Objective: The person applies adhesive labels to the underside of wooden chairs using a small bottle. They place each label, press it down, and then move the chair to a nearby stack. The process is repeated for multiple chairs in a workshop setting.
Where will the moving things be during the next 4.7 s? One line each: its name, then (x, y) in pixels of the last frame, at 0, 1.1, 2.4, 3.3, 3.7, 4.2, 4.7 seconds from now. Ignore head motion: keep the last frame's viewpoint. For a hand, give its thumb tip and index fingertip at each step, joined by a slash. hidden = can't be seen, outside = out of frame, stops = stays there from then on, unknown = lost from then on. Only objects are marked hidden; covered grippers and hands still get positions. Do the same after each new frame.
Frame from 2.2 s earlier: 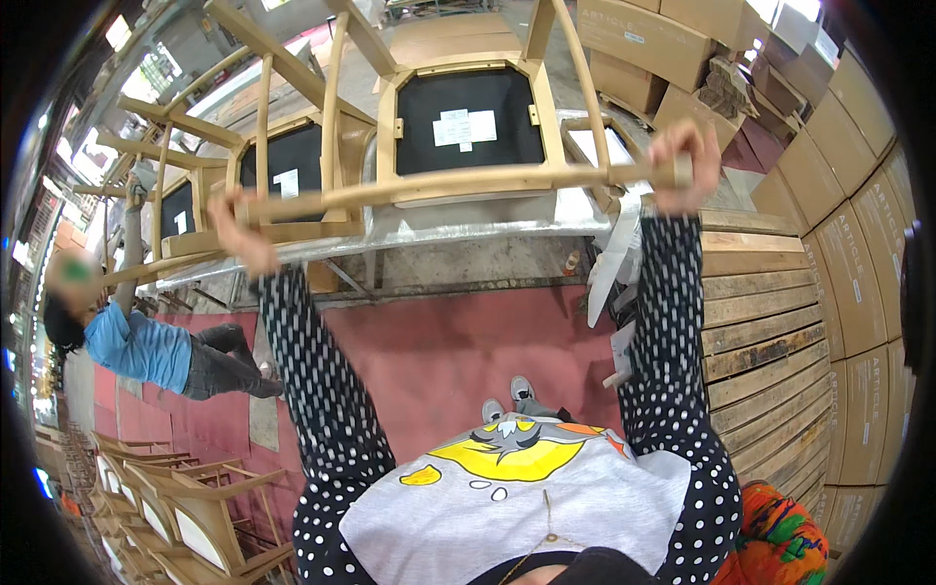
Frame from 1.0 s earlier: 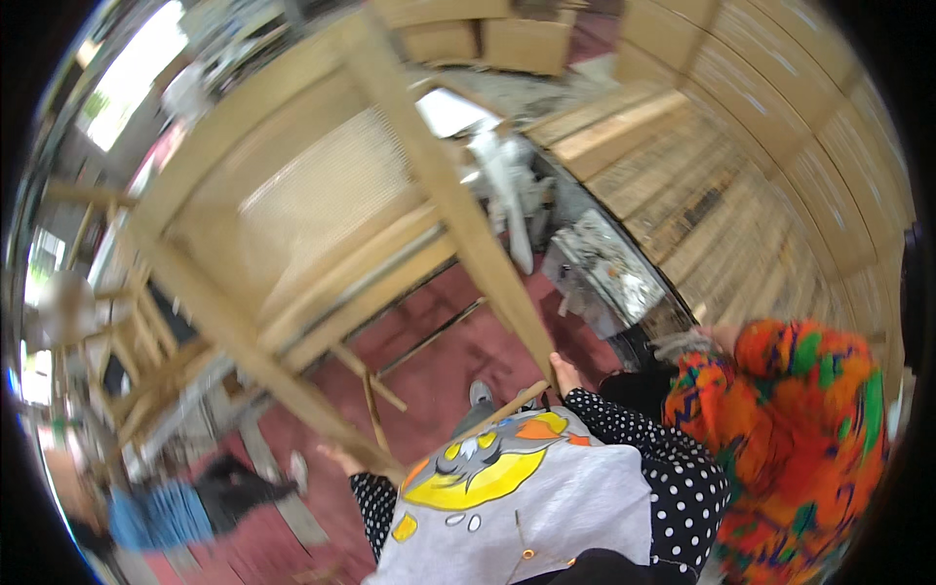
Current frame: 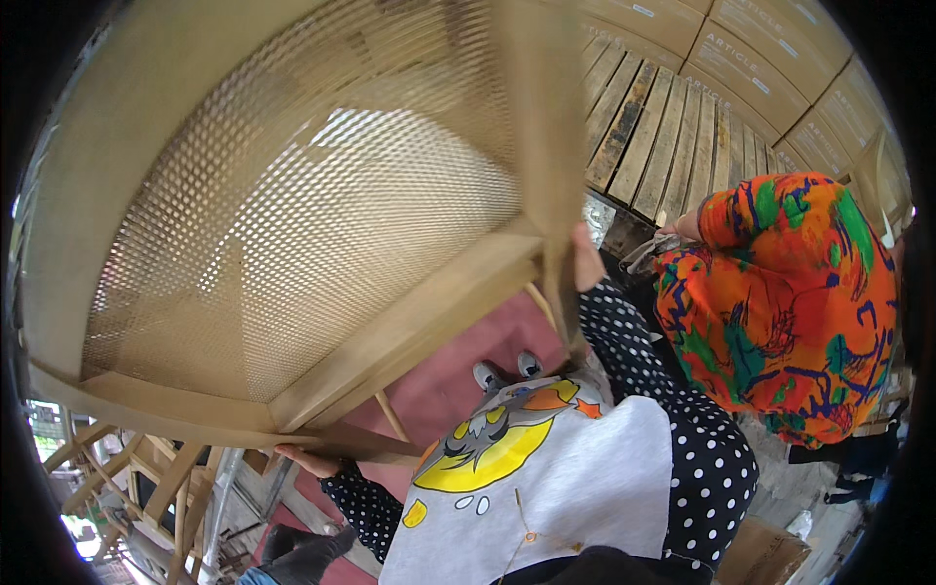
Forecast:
wooden cane-back chair: (380, 307) (578, 85) outside stops
wooden cane-back chair: (154, 475) (154, 475) (154, 475) (156, 435) (159, 413) (85, 274) (125, 243)
left hand: (269, 452)/(272, 423) (420, 39)/(433, 41) (423, 436)/(426, 447) (520, 384)/(528, 379) (404, 485)/(411, 492) (220, 509)/(212, 512) (150, 458)/(167, 483)
right hand: (577, 221)/(547, 223) (721, 137)/(711, 134) (425, 286)/(426, 280) (198, 479)/(188, 472) (188, 367)/(188, 365) (262, 90)/(266, 107) (334, 140)/(301, 144)

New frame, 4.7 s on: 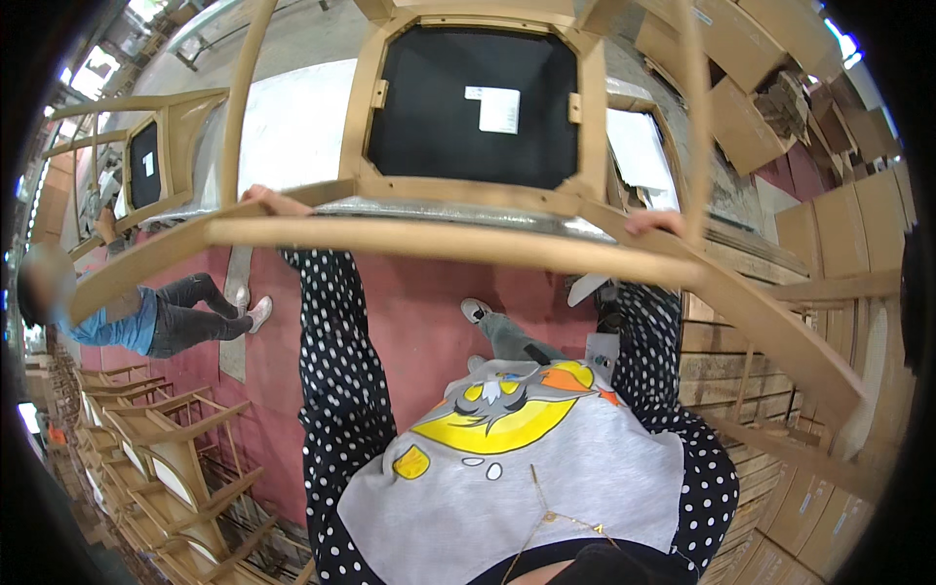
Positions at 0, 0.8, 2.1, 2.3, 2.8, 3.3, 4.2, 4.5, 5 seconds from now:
wooden cane-back chair: (472, 110) (502, 96) (569, 68) stops
narrow white label: hidden hidden hidden hidden hidden (642, 215) (643, 206) (649, 210) (614, 226)
left hand: (257, 182)/(244, 200) (311, 192)/(290, 187) (620, 242)/(611, 227) (617, 239)/(604, 205) (634, 230)/(620, 186) (626, 228)/(611, 191) (634, 226)/(627, 186) (627, 224)/(615, 187) (611, 226)/(588, 204)
right hand: (649, 280)/(638, 226) (594, 199)/(615, 177) (640, 227)/(647, 215) (639, 225)/(641, 222) (645, 221)/(648, 219) (670, 213)/(669, 211) (647, 217)/(648, 216) (664, 206)/(660, 208) (636, 240)/(626, 214)

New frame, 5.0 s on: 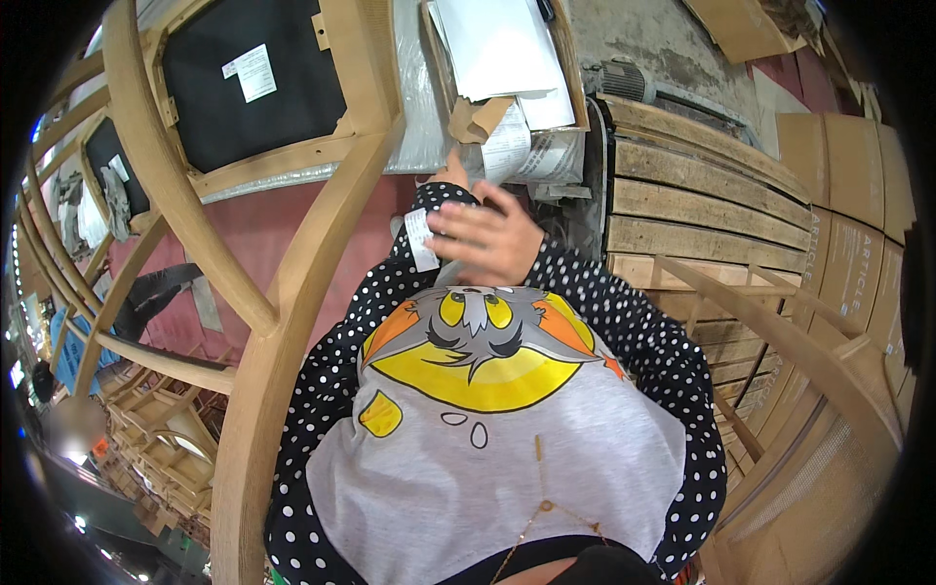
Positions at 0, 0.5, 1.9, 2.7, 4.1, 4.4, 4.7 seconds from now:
narrow white label: (421, 240) (398, 237) (353, 249) (365, 280) (426, 180) (425, 174) (431, 181)
white label sheet: (494, 47) (489, 34) (557, 98) (564, 129) (462, 81) (500, 90) (501, 69)
large printed white label: hidden hidden hidden (616, 75) (529, 112) (483, 151) (495, 155)
left hand: (481, 180)/(453, 151) (472, 173)/(451, 150) (530, 123)/(512, 94) (530, 147)/(512, 61) (484, 68)/(481, 71) (493, 55)/(495, 55) (506, 49)/(503, 41)
right hand: (461, 251)/(432, 229) (501, 79)/(501, 77) (583, 134)/(598, 114) (584, 135)/(586, 126) (559, 98)/(565, 103) (491, 220)/(500, 199) (530, 172)/(540, 78)

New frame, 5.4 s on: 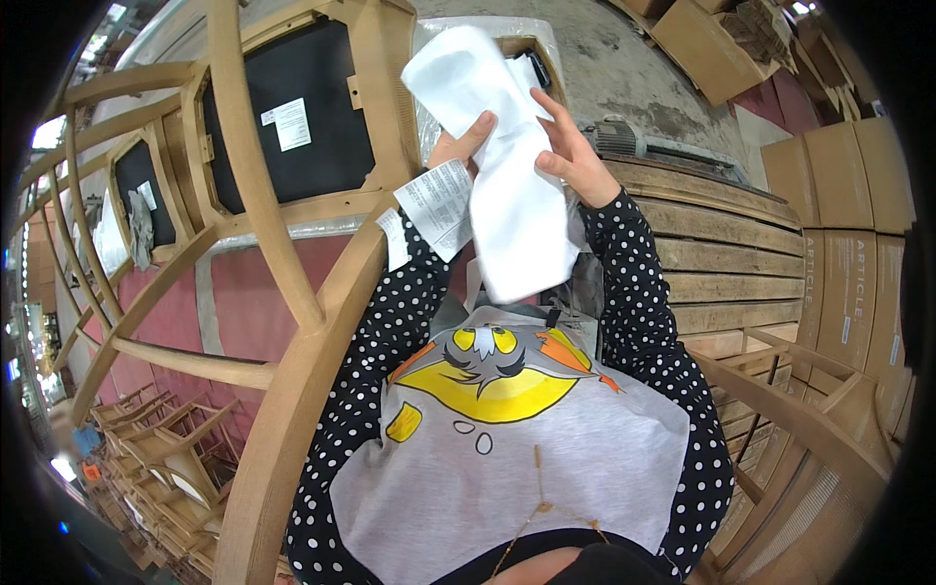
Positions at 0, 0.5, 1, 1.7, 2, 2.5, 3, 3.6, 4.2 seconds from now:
narrow white label: (393, 238) (417, 271) (411, 271) (408, 292) (378, 299) (356, 305) (333, 346) (278, 477) (179, 379)
white label sheet: (497, 161) (505, 162) (570, 194) (500, 98) (511, 112) stops
large printed white label: (437, 208) (457, 243) (458, 251) (445, 270) (416, 277) (395, 291) (371, 336) (288, 451) (189, 334)
left hand: (488, 110)/(484, 102) (474, 151)/(495, 145) (508, 189)/(509, 170) (472, 206)/(474, 186) (445, 215)/(451, 202) (427, 239)/(437, 234) (406, 290)/(414, 284) (278, 401)/(288, 380) (153, 263)/(169, 209)
right hand: (529, 164)/(535, 100) (560, 118)/(553, 127) (627, 150)/(620, 134) (548, 137)/(531, 123) (592, 179)/(585, 161) (521, 387)/(522, 385) (549, 376)/(556, 388) (462, 336)/(471, 321) (27, 290)/(38, 249)

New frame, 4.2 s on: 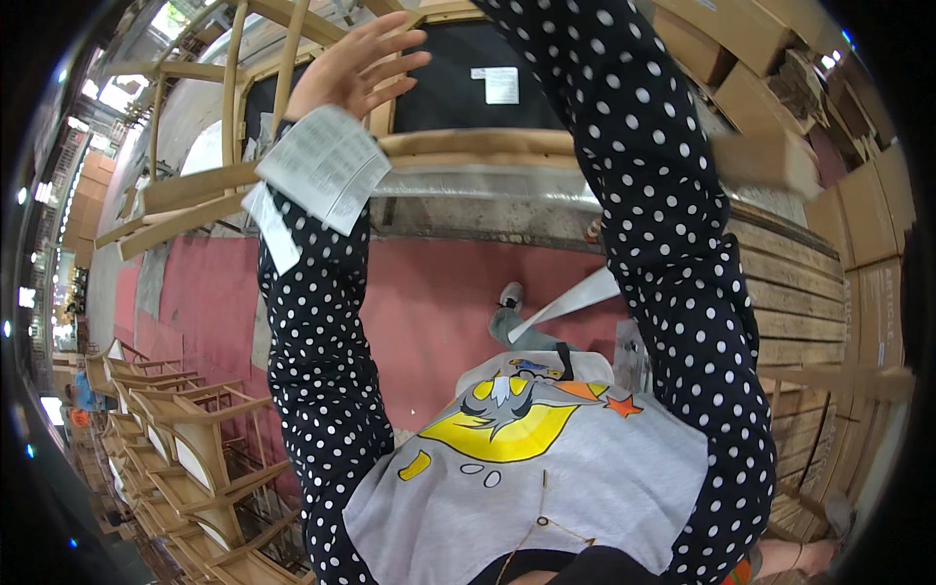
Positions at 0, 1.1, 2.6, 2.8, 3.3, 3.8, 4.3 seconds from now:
narrow white label: (272, 227) (425, 119) (373, 114) (367, 109) (368, 111) (368, 107) (393, 130)
large printed white label: (325, 167) (458, 117) (415, 103) (409, 96) (410, 100) (409, 97) (431, 125)
small glue bottle: hidden outside (496, 82) (490, 105) (493, 102) (493, 102) (512, 76)
tiny white sticker: (478, 73) (481, 92) (450, 70) (446, 66) (450, 70) (450, 73) (475, 123)
left hand: (367, 40)/(395, 23) (474, 103)/(476, 86) (441, 78)/(442, 69) (437, 75)/(436, 68) (439, 78)/(439, 71) (442, 81)/(443, 75) (466, 120)/(467, 119)
right hand: outside outside (495, 90)/(497, 74) (496, 112)/(494, 101) (494, 107)/(496, 101) (495, 108)/(491, 99) (513, 76)/(507, 74)

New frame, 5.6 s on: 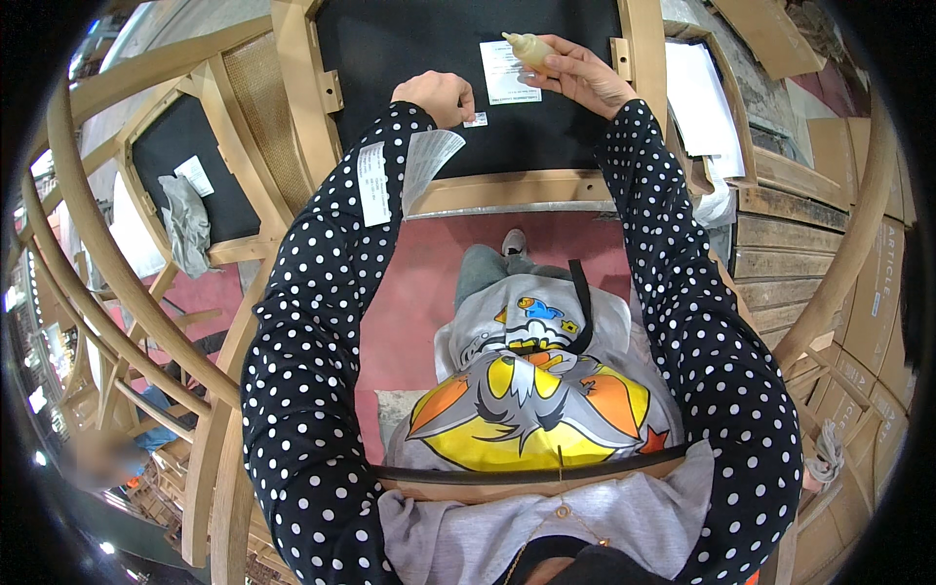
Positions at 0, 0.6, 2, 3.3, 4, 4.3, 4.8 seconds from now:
narrow white label: (373, 184) (379, 192) (311, 167) (329, 201) (290, 187) (356, 200) (376, 205)
large printed white label: (427, 162) (427, 172) (361, 133) outside (476, 65) (460, 59) (451, 58)
small glue bottle: (531, 53) (530, 51) (527, 45) (579, 8) (723, 42) (586, 21) (492, 73)
left hand: (462, 115)/(464, 113) (463, 110)/(462, 110) (414, 25)/(403, 10) (442, 35)/(495, 127) (449, 48)/(463, 59) (424, 65)/(398, 49) (429, 79)/(374, 68)
right hand: (542, 57)/(519, 45) (541, 57)/(518, 45) (533, 50)/(506, 40) (589, 38)/outside (739, 83)/outside (614, 44)/outside (474, 86)/(498, 72)

